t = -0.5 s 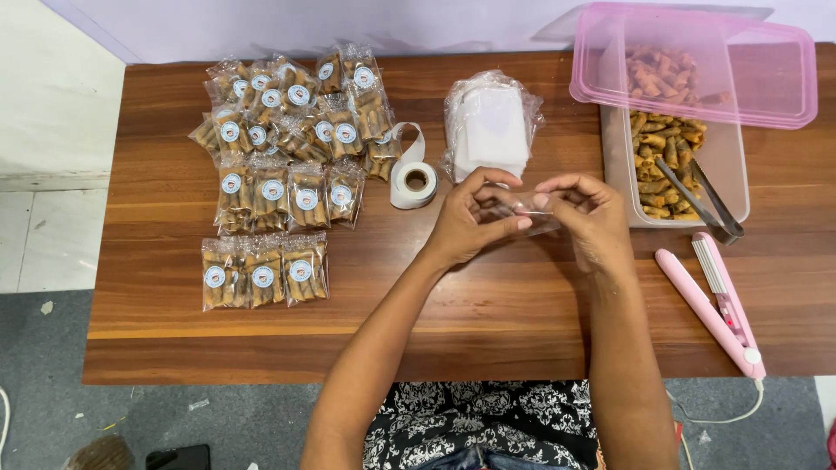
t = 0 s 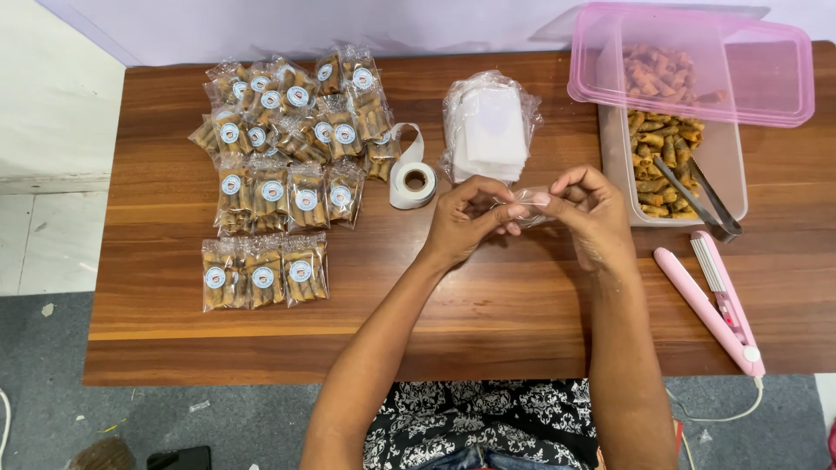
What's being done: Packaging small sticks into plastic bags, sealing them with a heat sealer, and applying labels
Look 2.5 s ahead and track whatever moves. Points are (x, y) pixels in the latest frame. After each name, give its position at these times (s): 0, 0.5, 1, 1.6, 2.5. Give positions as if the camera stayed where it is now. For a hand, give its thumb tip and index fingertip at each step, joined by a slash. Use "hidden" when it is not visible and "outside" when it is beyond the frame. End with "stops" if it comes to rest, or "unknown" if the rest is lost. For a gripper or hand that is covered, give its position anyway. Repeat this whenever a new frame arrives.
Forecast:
right hand: (538, 195)/(556, 185) (537, 192)/(555, 182) (525, 205)/(533, 188) (531, 203)/(554, 194) (529, 206)/(543, 197)

